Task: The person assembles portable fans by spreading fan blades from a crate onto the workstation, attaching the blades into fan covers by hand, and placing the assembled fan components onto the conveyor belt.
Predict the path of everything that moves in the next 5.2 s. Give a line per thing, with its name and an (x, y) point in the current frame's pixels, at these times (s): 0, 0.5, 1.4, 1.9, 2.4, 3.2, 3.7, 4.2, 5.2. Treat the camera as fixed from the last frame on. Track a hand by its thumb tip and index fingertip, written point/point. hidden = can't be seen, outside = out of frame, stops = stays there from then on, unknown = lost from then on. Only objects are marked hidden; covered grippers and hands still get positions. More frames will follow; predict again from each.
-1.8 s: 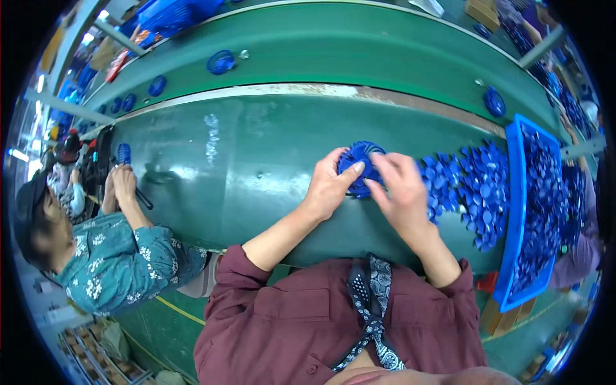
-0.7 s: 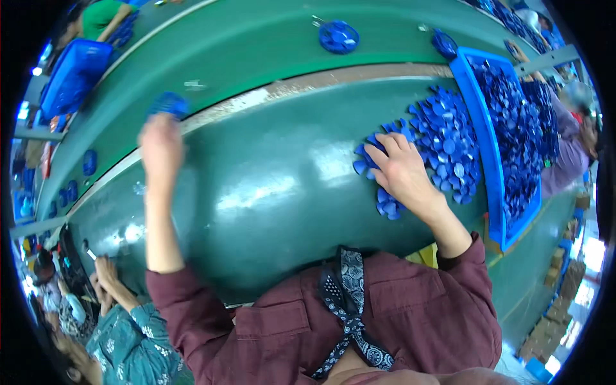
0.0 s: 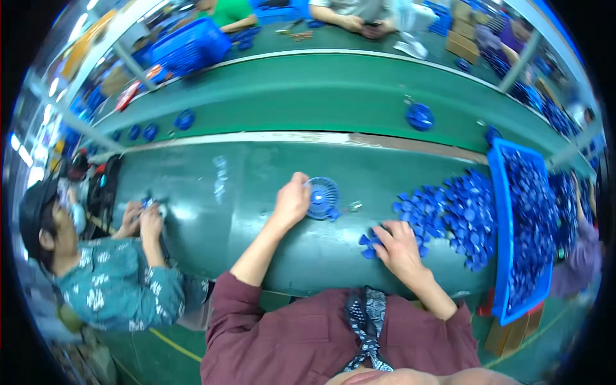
blue round fan cover: (321, 197) (335, 195) (340, 202) (348, 184) (438, 117) stops
blue round fan cover: (185, 119) (185, 119) (185, 119) (185, 119) (203, 109) (340, 219) (342, 194) (338, 189) (354, 190)
blue fan blade: (372, 244) (365, 245) (342, 203) (349, 184) (438, 117) stops
blue fan blade: hidden hidden hidden hidden (411, 242) (402, 218) (381, 243) (371, 227) (352, 193)
left hand: (308, 185)/(305, 181) (342, 196)/(346, 190) (348, 207)/(345, 195) (337, 191)/(327, 172) (200, 121)/(197, 117) (327, 212)/(325, 196) (326, 187)/(332, 190) (327, 189)/(340, 194) (333, 198)/(330, 187)
right hand: (378, 247)/(377, 228) (375, 256)/(366, 243) (358, 213)/(356, 187) (365, 185)/(365, 176) (434, 230)/(438, 218) (410, 226)/(411, 216) (384, 256)/(387, 237) (376, 246)/(380, 228) (354, 197)/(361, 188)

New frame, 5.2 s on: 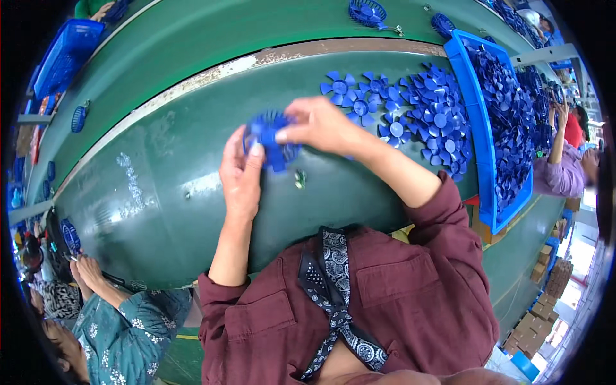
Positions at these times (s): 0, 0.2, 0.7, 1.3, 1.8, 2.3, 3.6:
blue round fan cover: (271, 140) (303, 36) outside stops
blue round fan cover: (79, 118) (79, 118) (79, 118) (79, 118) (79, 118) (126, 75) (275, 155)
blue fan blade: (271, 140) (303, 39) outside stops
blue fan blade: hidden (356, 141) (363, 134) (293, 165) (280, 159) (284, 156) (276, 167)
left hand: (254, 146)/(247, 131) (236, 145)/(236, 133) (281, 161)/(279, 147) (292, 162)/(289, 152) (123, 104)/(107, 96) (119, 98)/(121, 94) (260, 140)/(277, 143)
right hand: (281, 133)/(288, 116) (326, 83)/(331, 66) (355, 150)/(351, 134) (299, 175)/(290, 151) (290, 165)/(291, 143) (287, 168)/(287, 147) (289, 172)/(283, 150)

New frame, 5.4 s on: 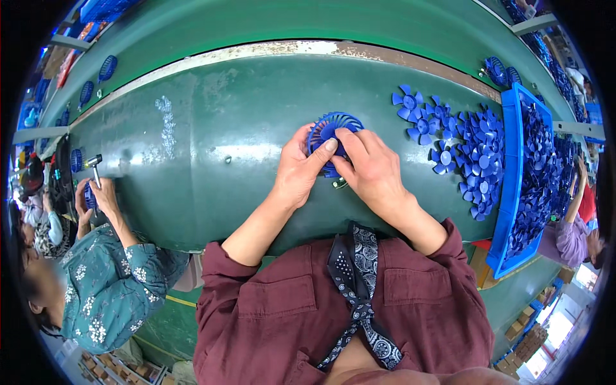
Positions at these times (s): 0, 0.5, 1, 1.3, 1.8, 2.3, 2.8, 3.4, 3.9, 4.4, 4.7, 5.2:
blue round fan cover: (336, 140) (329, 138) (359, 86) (473, 49) stops
blue fan blade: (335, 141) (328, 139) (358, 86) (473, 49) stops
handful of blue fan blades: hidden hidden hidden hidden hidden hidden hidden (538, 170) (538, 176) (540, 175) (539, 170) (551, 182)
left hand: (334, 143)/(331, 126) (321, 139)/(312, 124) (306, 129)/(300, 108) (319, 144)/(320, 134) (339, 157)/(338, 136) (410, 140)/(409, 115) (484, 138)/(486, 104) (529, 158)/(530, 125) (538, 151)/(534, 110) (543, 162)/(548, 138) (543, 158)/(546, 131) (554, 177)/(565, 161)
right hand: (339, 157)/(340, 133) (342, 145)/(349, 110) (367, 96)/(366, 88) (398, 125)/(407, 102) (508, 198)/(530, 191) (447, 218)/(458, 210) (526, 230)/(546, 228) (517, 209)/(545, 197) (521, 213)/(549, 200) (524, 210)/(550, 196) (524, 200)/(551, 188) (527, 194)/(554, 185)

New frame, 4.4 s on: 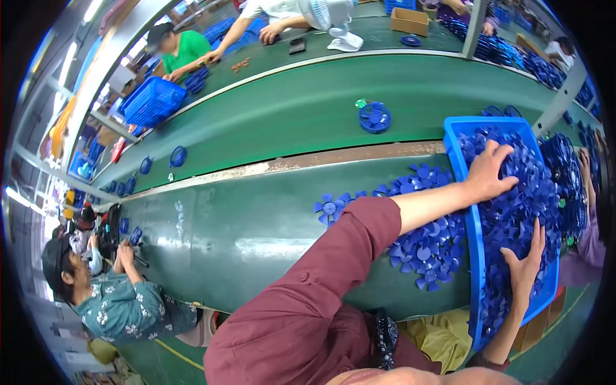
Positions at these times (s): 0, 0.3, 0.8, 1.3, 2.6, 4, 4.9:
handful of blue fan blades: (515, 202) (514, 196) (525, 203) (407, 188) hidden hidden hidden
handful of blue fan blades: hidden hidden hidden hidden (492, 219) (401, 205) hidden
left hand: (512, 184)/(508, 150) (512, 180)/(505, 144) (523, 194)/(529, 163) (399, 179)/(400, 148) (481, 210)/(494, 176) (354, 169)/(356, 153) (471, 187)/(476, 143)
right hand: (509, 254)/(539, 219) (506, 242)/(537, 208) (500, 234)/(533, 202) (426, 224)/(430, 184) (486, 260)/(520, 226) (474, 207)/(492, 167) (525, 218)/(543, 182)

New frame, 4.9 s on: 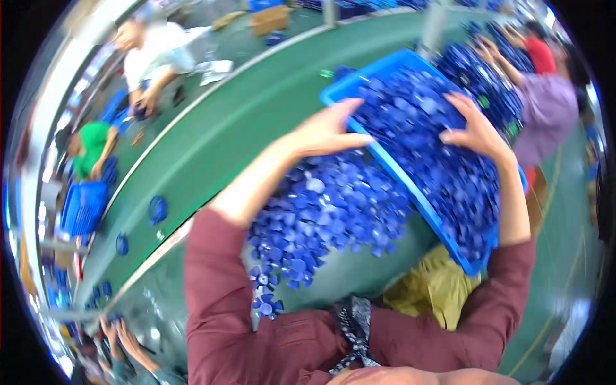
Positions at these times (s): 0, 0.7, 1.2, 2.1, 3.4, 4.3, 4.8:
handful of blue fan blades: (409, 120) (422, 118) (404, 95) (247, 246) (246, 236) hidden hidden
left hand: (370, 144)/(358, 101) (413, 139)/(410, 105) (403, 120)/(402, 91) (234, 280)/(227, 263) (217, 263)/(214, 260) stops
right hand: (446, 139)/(448, 96) (425, 145)/(429, 91) (395, 116)/(397, 72) (252, 271)/(226, 244) (428, 131)/(431, 120) (266, 260)/(255, 242) (253, 268)/(246, 257)

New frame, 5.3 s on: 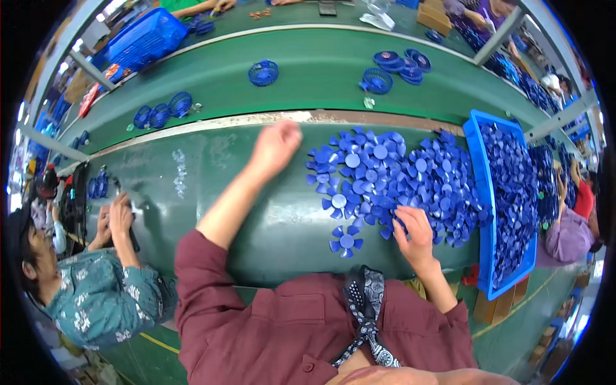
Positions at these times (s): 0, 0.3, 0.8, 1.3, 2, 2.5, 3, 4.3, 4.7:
blue round fan cover: (376, 81) (376, 81) (380, 85) (299, 157) (290, 173) (298, 169) (310, 180) (287, 163) (287, 163)
blue round fan cover: (263, 73) (264, 77) (231, 158) (210, 178) stops
blue round fan cover: (142, 117) (142, 117) (142, 117) (142, 117) (142, 117) (142, 117) (142, 117) (142, 117) (194, 100)
blue fan blade: hidden hidden hidden hidden (382, 148) (305, 172) (313, 180) (287, 163) (287, 163)
left hand: (299, 136)/(297, 131) (255, 80)/(242, 85) (214, 145)/(213, 141) (305, 161)/(308, 161) (306, 166)/(310, 160) (301, 157)/(311, 166) (312, 181)/(312, 171) (219, 129)/(212, 123) (207, 112)/(203, 105)
right hand: (397, 224)/(399, 214) (393, 201)/(392, 192) (384, 96)/(381, 93) (344, 170)/(340, 160) (377, 158)/(385, 144) (309, 184)/(311, 169) (317, 187)/(325, 165) (355, 141)/(356, 131) (308, 114)/(308, 102)

